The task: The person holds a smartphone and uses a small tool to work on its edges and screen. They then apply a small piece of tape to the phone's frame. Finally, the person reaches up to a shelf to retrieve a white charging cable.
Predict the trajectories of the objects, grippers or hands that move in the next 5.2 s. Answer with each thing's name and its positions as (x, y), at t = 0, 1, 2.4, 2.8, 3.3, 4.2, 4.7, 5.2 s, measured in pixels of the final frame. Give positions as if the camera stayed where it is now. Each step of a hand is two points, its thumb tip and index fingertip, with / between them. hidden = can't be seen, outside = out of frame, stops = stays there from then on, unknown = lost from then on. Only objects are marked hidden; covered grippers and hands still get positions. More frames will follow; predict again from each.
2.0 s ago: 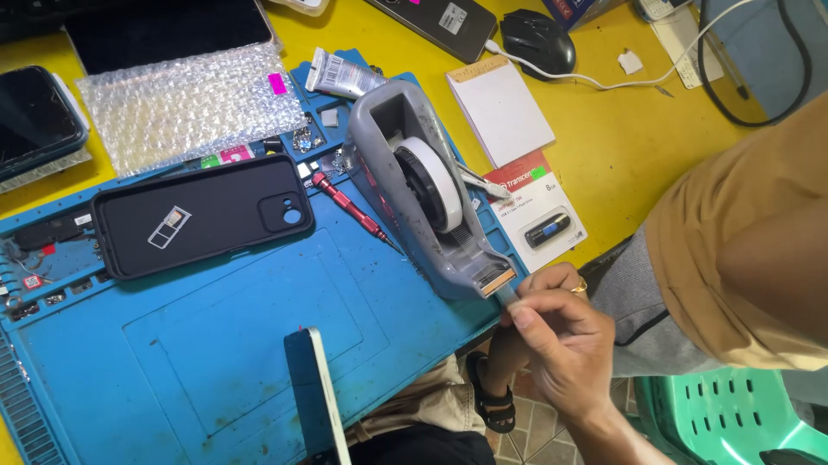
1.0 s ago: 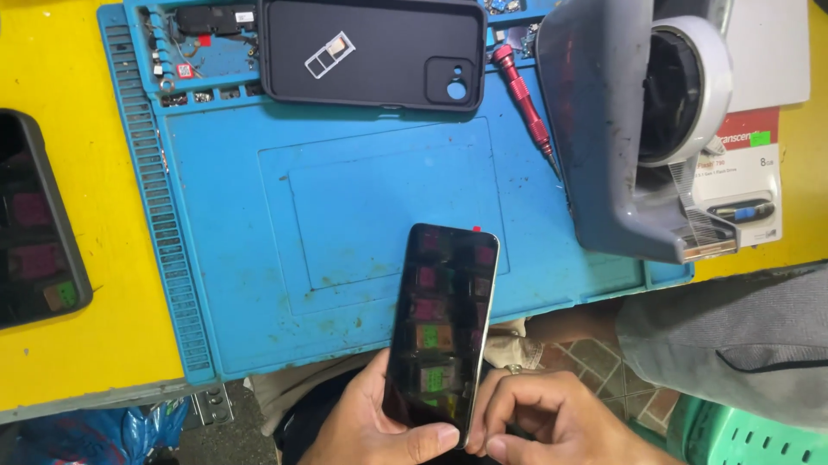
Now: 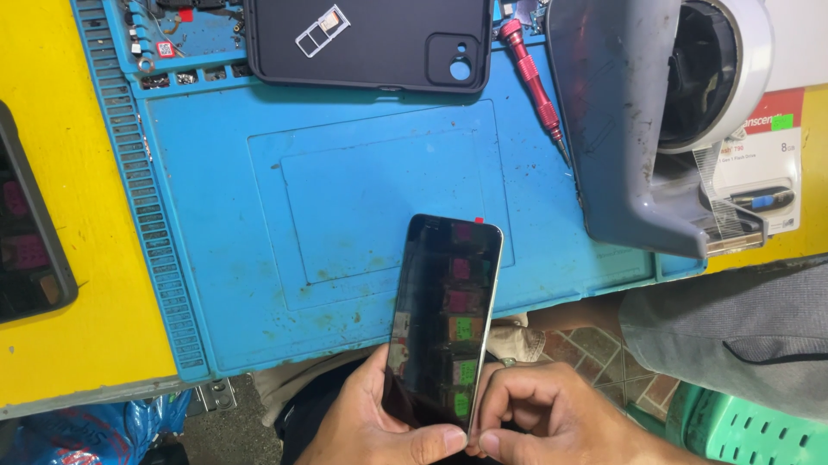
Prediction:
smartphone with pale green frame: (444, 325) (440, 333) (399, 327) (433, 337) (394, 335) (386, 335) (388, 343) (398, 332)
left hand: (461, 428)/(460, 345) (457, 426)/(458, 353) (393, 382)/(426, 351) (423, 390)/(462, 333) (296, 348)/(336, 275) (293, 300)/(344, 296) (326, 306)/(413, 337) (408, 329)/(403, 319)
right hand: (482, 432)/(489, 438) (480, 438)/(485, 442) (395, 414)/(439, 392) (503, 319)/(454, 291) (471, 381)/(479, 313) (416, 405)/(358, 403) (438, 325)/(397, 261) (785, 245)/(749, 196)

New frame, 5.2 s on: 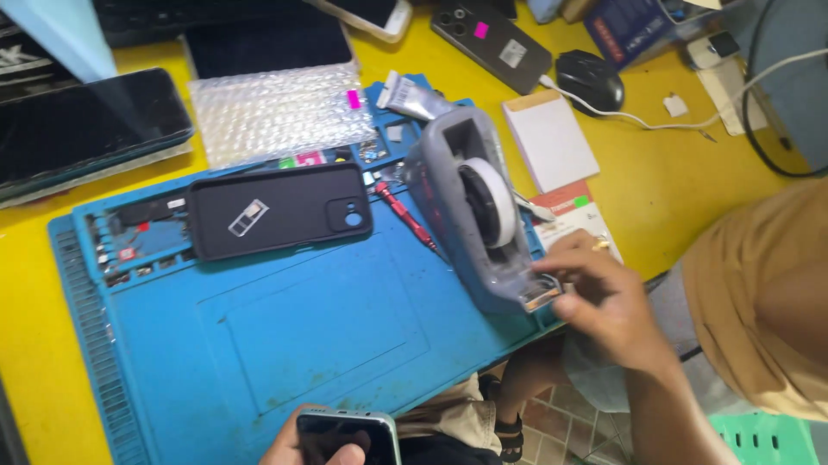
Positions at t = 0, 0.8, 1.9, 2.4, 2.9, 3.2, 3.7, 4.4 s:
smartphone with pale green frame: (348, 439) (392, 430) (400, 437) (404, 441) (391, 451) (386, 455) (387, 458) outside
left hand: (355, 433)/(352, 425) (410, 422)/(399, 421) unknown
right hand: (559, 298)/(540, 269) (549, 301)/(550, 294) (546, 319)/(547, 317) (537, 341)/(535, 343) (443, 452)/(452, 456) (432, 457)/(443, 459) (430, 464)/(445, 464) outside

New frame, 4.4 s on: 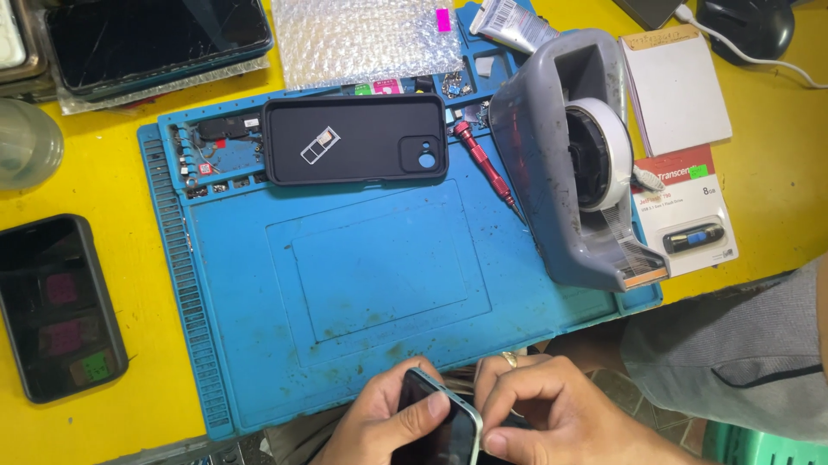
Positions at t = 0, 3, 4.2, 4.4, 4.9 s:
smartphone with pale green frame: (437, 421) hidden (425, 385) stops
right hand: (484, 440)/(486, 442) (647, 304)/(639, 299) (472, 416)/(483, 420) stops

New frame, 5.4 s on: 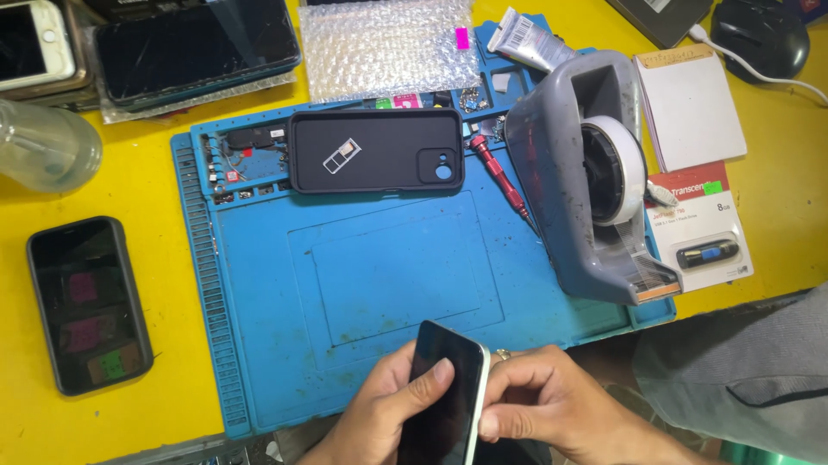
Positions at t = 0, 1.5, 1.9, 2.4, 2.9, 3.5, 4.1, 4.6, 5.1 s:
smartphone with pale green frame: (445, 394) (409, 335) (407, 339) (427, 343) (451, 365) (447, 377) (437, 378) stops
left hand: (450, 362)/(479, 357) (402, 336)/(414, 324) (407, 350)/(417, 331) (437, 373)/(444, 336) (476, 388)/(471, 317) (473, 405)/(473, 331) (467, 430)/(464, 345) (470, 423)/(465, 351) (456, 424)/(469, 340)
right hand: (478, 426)/(475, 421) (660, 285)/(667, 277) (673, 299)/(669, 306) (666, 316)/(654, 318) (654, 299)/(651, 286) (508, 422)/(518, 431) (479, 430)/(495, 433) stops

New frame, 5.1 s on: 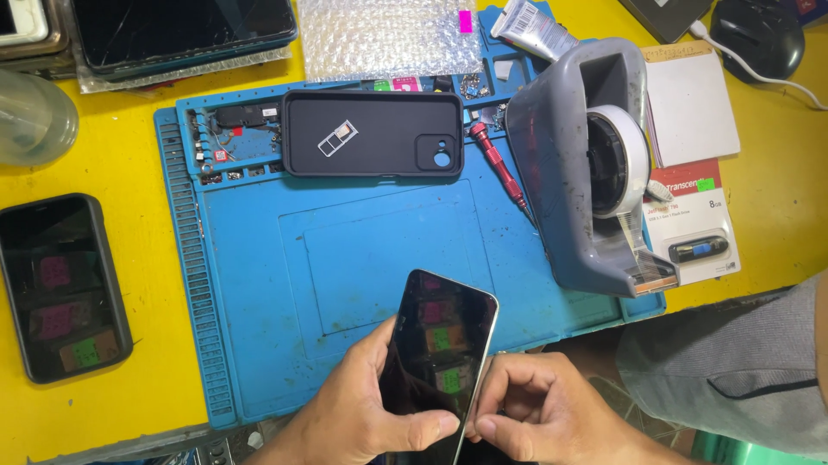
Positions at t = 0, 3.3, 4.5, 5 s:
left hand: (455, 413)/(467, 330) (454, 435)/(447, 370) (453, 426)/(458, 391) (453, 429)/(461, 383)
right hand: (475, 422)/(486, 422) (649, 300)/(638, 300) (486, 445)/(492, 453) (477, 447)/(487, 449)

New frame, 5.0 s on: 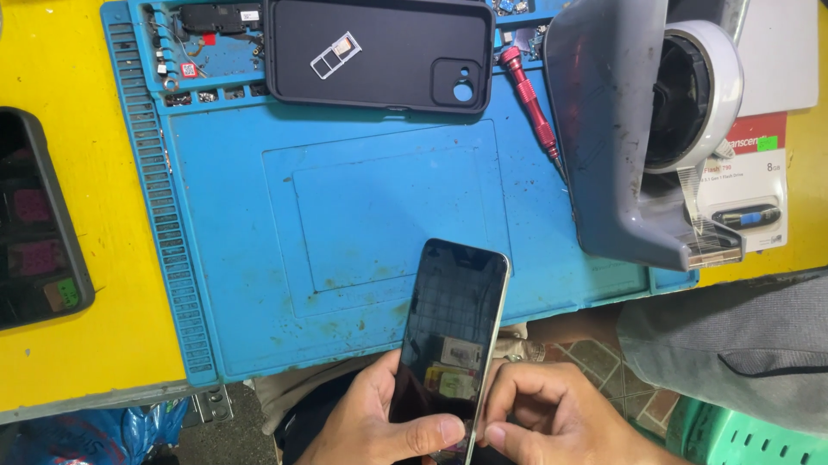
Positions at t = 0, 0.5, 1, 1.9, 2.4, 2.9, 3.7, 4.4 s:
smartphone with pale green frame: (450, 351) (451, 349) (456, 351) (425, 324) (338, 343) (284, 379) (385, 381) (389, 383)
left hand: (462, 411)/(468, 356) (458, 406)/(465, 356) (446, 390)/(457, 340) (336, 383)/(328, 314) (245, 307)/(309, 282) (263, 326)/(308, 349) (414, 370)/(414, 347) (422, 400)/(420, 353)
right hand: (484, 427)/(495, 429) (488, 424)/(496, 428) (535, 384)/(550, 337) (516, 335)/(602, 218) (442, 365)/(491, 318) unknown

